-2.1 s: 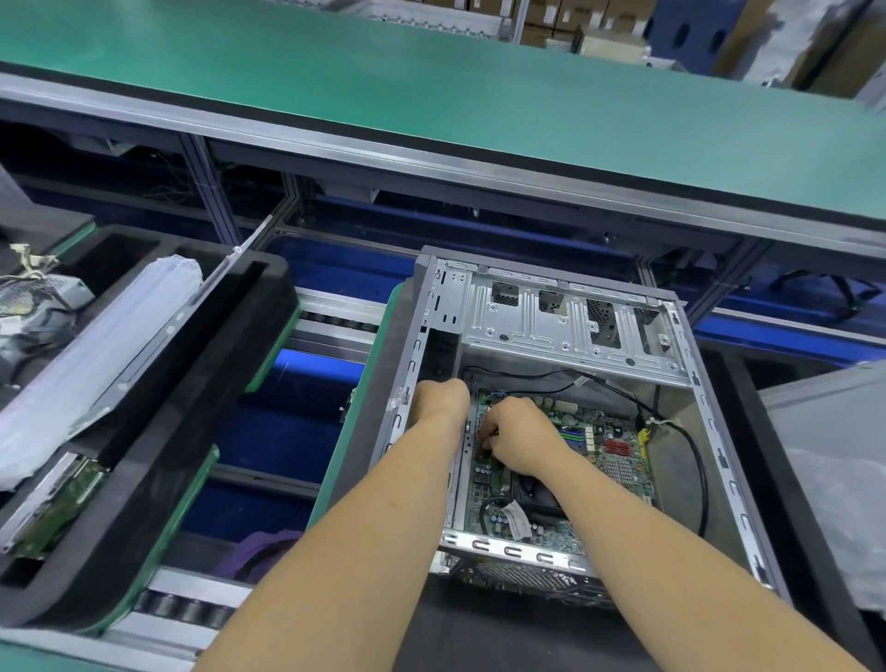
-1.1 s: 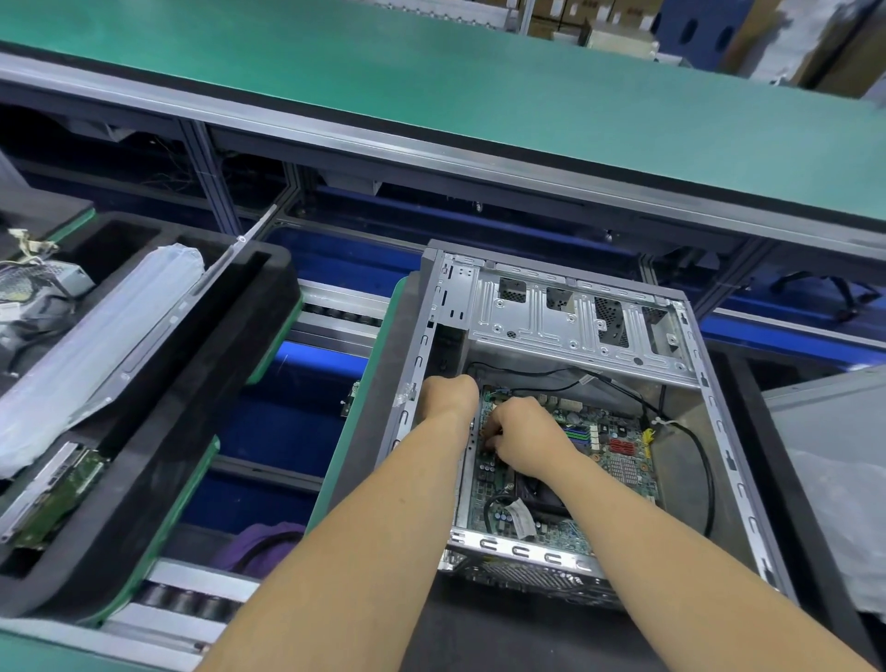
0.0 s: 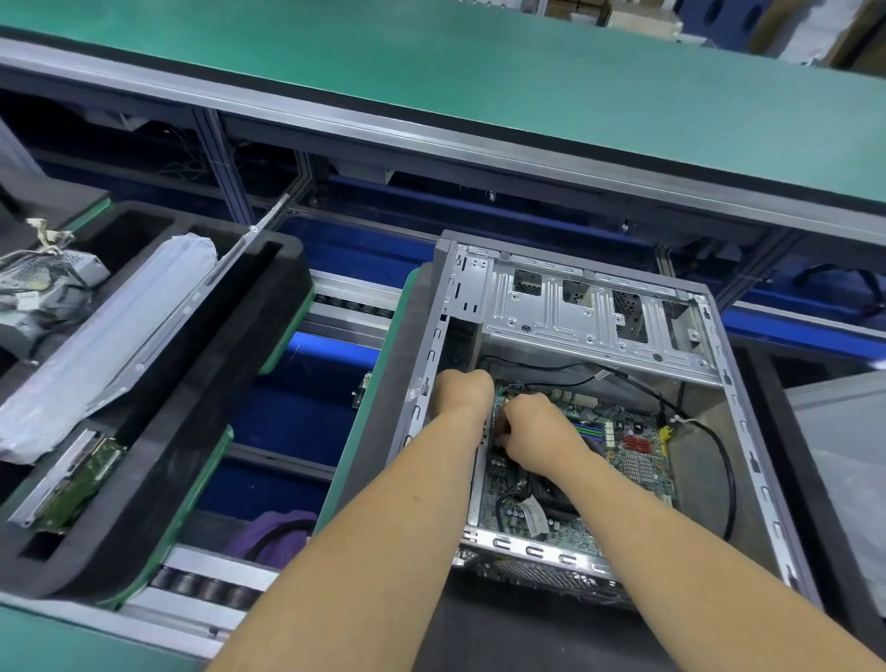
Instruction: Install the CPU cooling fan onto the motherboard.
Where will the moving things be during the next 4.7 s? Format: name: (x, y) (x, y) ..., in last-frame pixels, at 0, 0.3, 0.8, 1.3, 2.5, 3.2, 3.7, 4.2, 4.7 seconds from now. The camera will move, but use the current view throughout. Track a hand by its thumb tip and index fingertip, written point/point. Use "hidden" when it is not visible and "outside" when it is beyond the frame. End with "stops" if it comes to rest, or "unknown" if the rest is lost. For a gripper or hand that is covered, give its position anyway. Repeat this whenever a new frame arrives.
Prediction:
left hand: (475, 391)/(473, 391) (473, 393)/(474, 391) (474, 393)/(474, 392) (475, 394)/(468, 392) (467, 430)/(472, 417) (460, 323)/(439, 294) (457, 325)/(441, 300) stops

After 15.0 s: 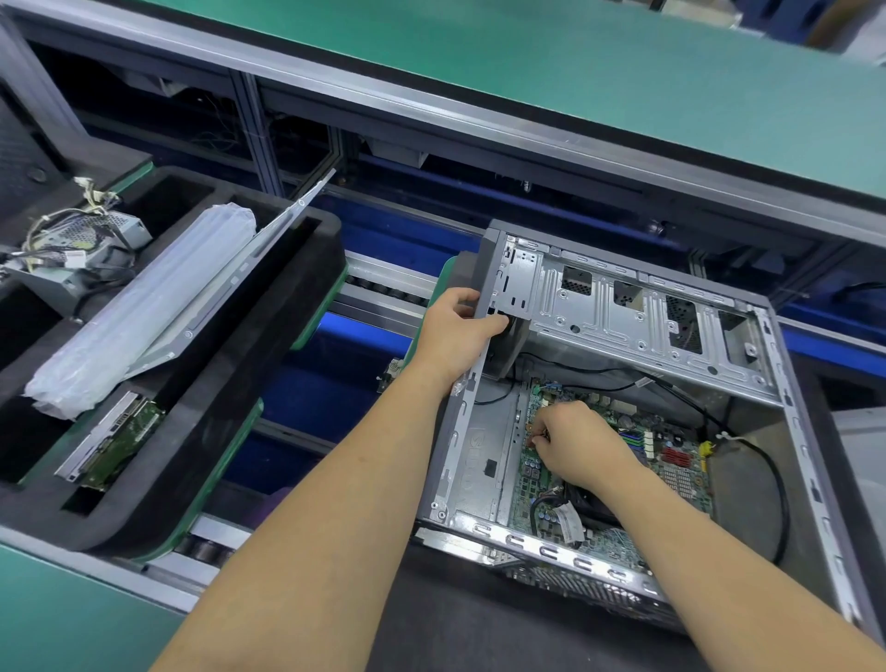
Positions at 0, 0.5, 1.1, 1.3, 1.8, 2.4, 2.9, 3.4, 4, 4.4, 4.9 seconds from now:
fan power cable with small connector: (533, 439) (533, 439) (534, 440) (532, 433) (549, 409) (548, 407) (548, 411) (547, 416) (542, 431) (548, 423) (556, 411)
left hand: (505, 320)/(485, 296) (504, 320)/(484, 296) (504, 319)/(483, 295) (505, 320)/(485, 296) (520, 389)/(534, 386) (536, 412)/(540, 413) (536, 416)/(546, 419) (559, 320)/(568, 322) (500, 313)/(486, 286) (534, 394)/(547, 391) (524, 407)/(530, 404)
right hand: (543, 433)/(547, 444) (542, 434)/(542, 441) (544, 436)/(544, 443) (542, 431)/(538, 436) (554, 409)/(551, 419) (551, 405)/(549, 418) (547, 415)/(546, 416) (557, 421)/(560, 435) (550, 431)/(554, 438) (553, 411)/(555, 424) (544, 418)/(543, 407)

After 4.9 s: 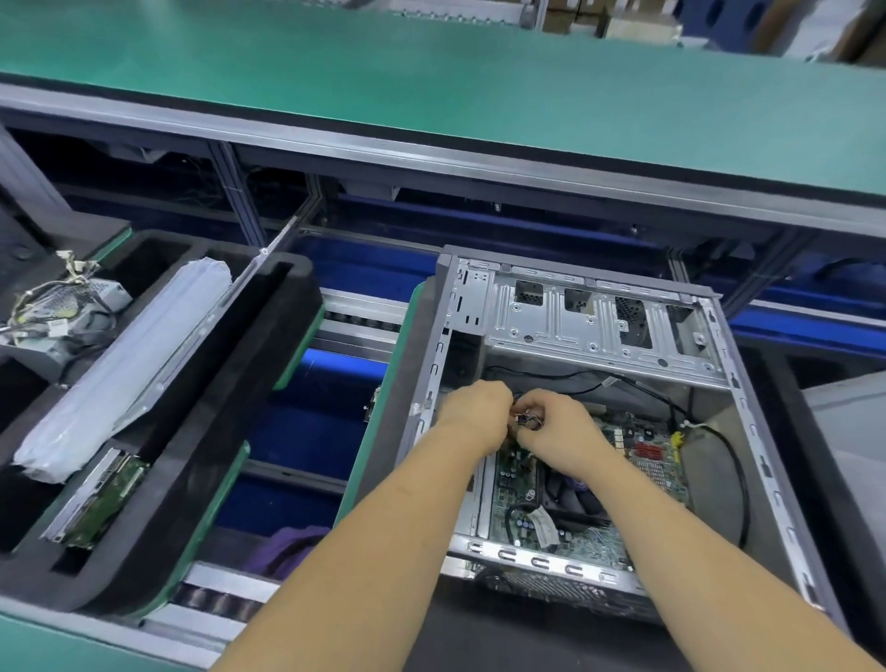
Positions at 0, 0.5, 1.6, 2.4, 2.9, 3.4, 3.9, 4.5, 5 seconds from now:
fan power cable with small connector: (522, 420) (513, 421) (509, 439) (508, 450) stops
left hand: (491, 420)/(498, 416) (491, 419)/(501, 424) (454, 329)/(456, 291) (457, 334)/(445, 321) stops
right hand: (512, 428)/(509, 417) (515, 415)/(508, 418) (513, 439)/(515, 439) (523, 448)/(528, 451) (519, 450)/(529, 455) (513, 449)/(528, 453) (533, 448)/(524, 450) (513, 445)/(508, 442) (518, 442)/(512, 443)

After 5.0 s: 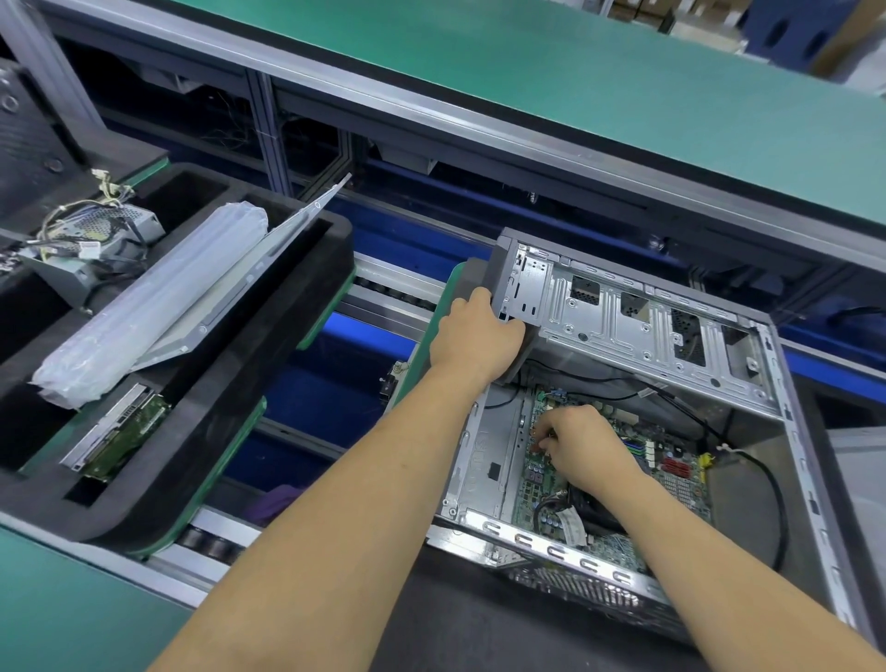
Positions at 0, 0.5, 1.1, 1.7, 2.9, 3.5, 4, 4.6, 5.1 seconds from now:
right hand: (548, 439)/(540, 439) (546, 437)/(541, 442) (547, 440)/(538, 444) (545, 442)/(538, 447) (544, 440)/(549, 446) (542, 440)/(552, 448) stops

